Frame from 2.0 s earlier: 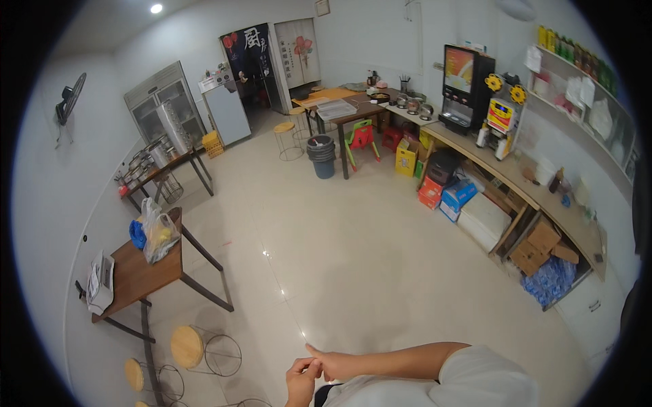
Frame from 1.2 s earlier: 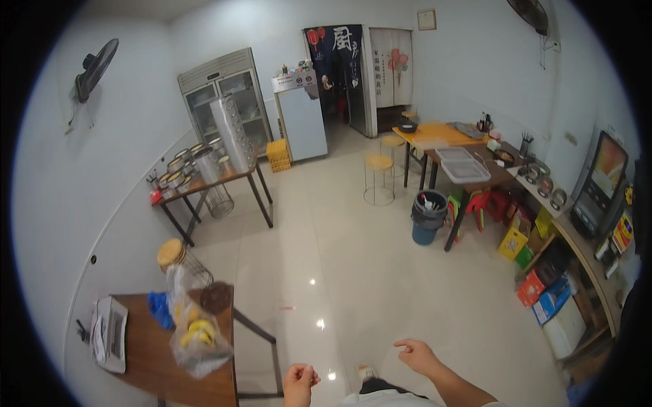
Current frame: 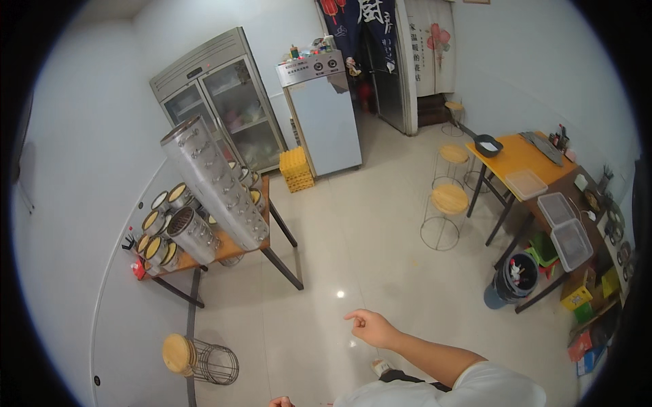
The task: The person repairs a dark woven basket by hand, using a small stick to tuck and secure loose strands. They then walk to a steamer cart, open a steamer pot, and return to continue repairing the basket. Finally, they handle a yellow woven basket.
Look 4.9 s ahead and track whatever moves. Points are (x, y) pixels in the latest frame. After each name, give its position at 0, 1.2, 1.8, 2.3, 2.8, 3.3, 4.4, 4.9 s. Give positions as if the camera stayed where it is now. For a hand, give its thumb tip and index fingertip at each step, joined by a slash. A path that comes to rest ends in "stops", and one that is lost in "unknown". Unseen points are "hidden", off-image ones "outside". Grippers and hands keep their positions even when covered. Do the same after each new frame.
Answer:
dark brown woven basket: outside outside outside outside outside outside (126, 290) (129, 281)
left hand: (284, 396)/(288, 399) (173, 309)/(175, 311) (157, 266)/(158, 268) (163, 247)/(167, 248) (172, 270)/(174, 270) (186, 307)/(187, 306) (143, 301)/(141, 299) (144, 292)/(142, 291)
right hand: (355, 330)/(346, 320) (194, 278)/(195, 279) (163, 243)/(164, 242) (166, 254)/(170, 253) (183, 319)/(191, 319) outside (143, 311)/(151, 309) (145, 302)/(152, 300)

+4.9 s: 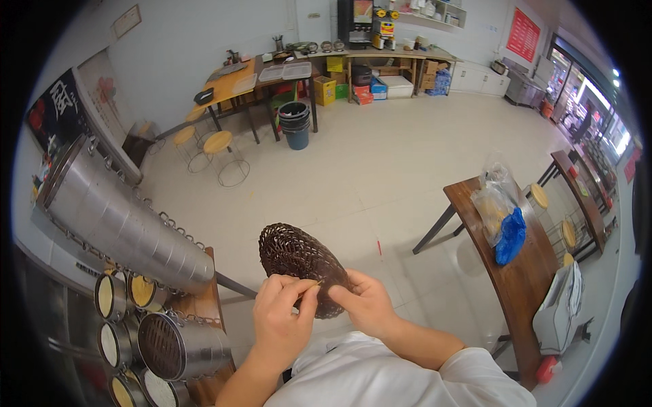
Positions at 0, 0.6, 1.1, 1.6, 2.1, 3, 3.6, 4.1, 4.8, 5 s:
dark brown woven basket: (302, 265) (324, 254) (357, 251) (393, 258) (385, 249) (319, 233) (325, 239) (323, 244) (328, 246) (327, 249)
small wooden stick: (320, 284) (335, 280) (358, 278) (370, 275) (363, 276) (346, 281) (344, 271) (344, 275) (345, 278) (345, 281)
left hand: (311, 290)/(310, 284) (327, 289)/(327, 282) (347, 286)/(350, 279) (363, 280)/(364, 273) (354, 284)/(356, 278) (341, 285)/(339, 279) (339, 281)/(338, 275) (339, 284)/(337, 279) (341, 287)/(337, 283) (339, 287)/(335, 285)
right hand: (331, 287)/(320, 277) (345, 281)/(333, 273) (366, 280)/(355, 271) (375, 275)/(365, 264) (382, 273)/(376, 260) (350, 272)/(344, 255) (353, 278)/(347, 261) (351, 281)/(344, 265) stops

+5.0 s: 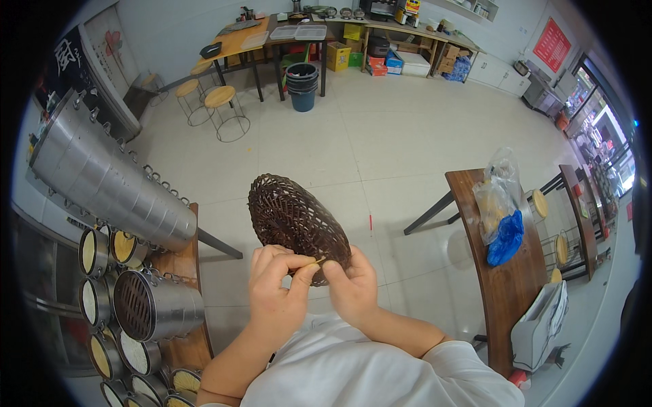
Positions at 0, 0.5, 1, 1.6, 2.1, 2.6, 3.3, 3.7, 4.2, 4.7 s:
dark brown woven basket: (297, 224) (302, 226) (302, 230) (324, 217) (307, 221) (303, 221) (301, 223) stops
small wooden stick: (320, 260) (323, 262) (324, 268) (323, 258) (323, 249) (320, 247) (321, 252) (321, 256) (324, 255) (332, 268)
left hand: (311, 267)/(307, 263) (314, 271)/(310, 265) (318, 274)/(314, 270) (288, 275)/(294, 265) (316, 260)/(317, 251) (315, 258)/(313, 250) (313, 262)/(311, 257) (312, 261)/(309, 256) (317, 265)/(314, 259) (328, 276)/(326, 271)
right hand: (328, 264)/(323, 244) (333, 269)/(327, 246) (335, 271)/(327, 251) (346, 247)/(341, 230) (337, 259)/(331, 239) (333, 261)/(328, 239) (333, 261)/(327, 240) (333, 263)/(328, 242) stops

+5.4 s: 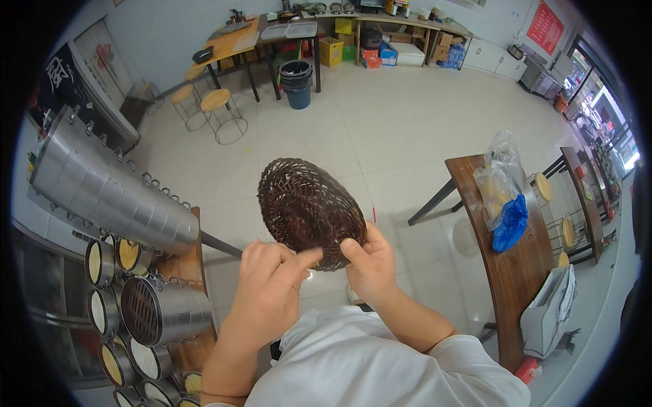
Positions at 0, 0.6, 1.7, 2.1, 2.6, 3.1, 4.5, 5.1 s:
dark brown woven basket: (310, 213) (306, 223) (310, 230) (308, 239) (303, 238) (309, 237) hidden (292, 239)
small wooden stick: (319, 253) (309, 244) (317, 251) (315, 256) (315, 261) (274, 217) (311, 242) (321, 251)
left hand: (304, 278)/(318, 266) (303, 255)/(301, 246) (308, 259)/(308, 252) (306, 259)/(306, 253) (302, 266)/(315, 256) (267, 228)/(262, 219) (302, 251)/(302, 245) (308, 259)/(309, 251)

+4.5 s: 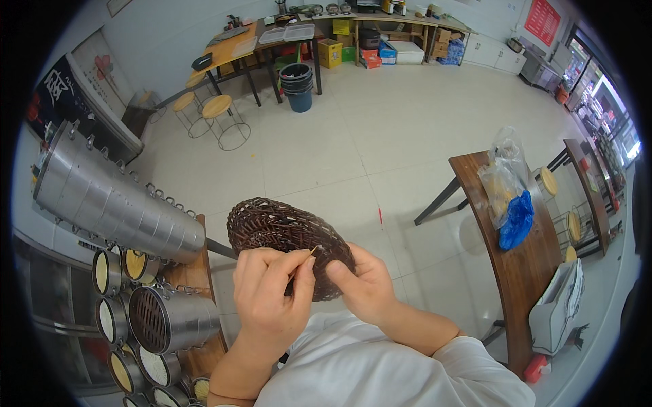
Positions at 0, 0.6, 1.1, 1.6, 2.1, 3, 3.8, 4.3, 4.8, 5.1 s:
small wooden stick: (313, 251) (322, 260) (315, 258) (322, 261) (326, 269) (324, 258) stops
left hand: (304, 261)/(303, 255) (310, 269)/(311, 261) (307, 267)/(306, 259) (310, 270)/(311, 264) (316, 275)/(315, 269) (318, 270)/(318, 262) (317, 269)/(318, 260) stops

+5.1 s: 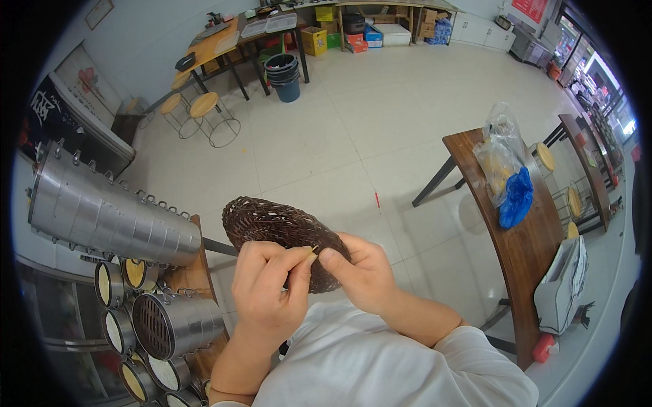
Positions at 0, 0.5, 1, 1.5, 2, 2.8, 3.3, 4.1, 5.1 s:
dark brown woven basket: (285, 236) (290, 234) (291, 235) (293, 197) (231, 236) (168, 319) (150, 332) (150, 332) hidden
metal steamer with yellow woven liner: hidden hidden hidden outside outside outside outside outside (146, 327)
left hand: (303, 260)/(303, 253) (306, 264)/(305, 255) (303, 258)/(301, 253) (323, 264)/(321, 259) (269, 338)/(266, 334) outside outside outside (153, 366)/(155, 365)
right hand: (325, 250)/(304, 242) (328, 251)/(307, 241) (330, 247)/(306, 239) (342, 195)/(314, 190) (256, 207)/(237, 212) (153, 292)/(142, 272) (169, 362)/(161, 369) (213, 401)/(204, 389) (135, 294)/(137, 289)

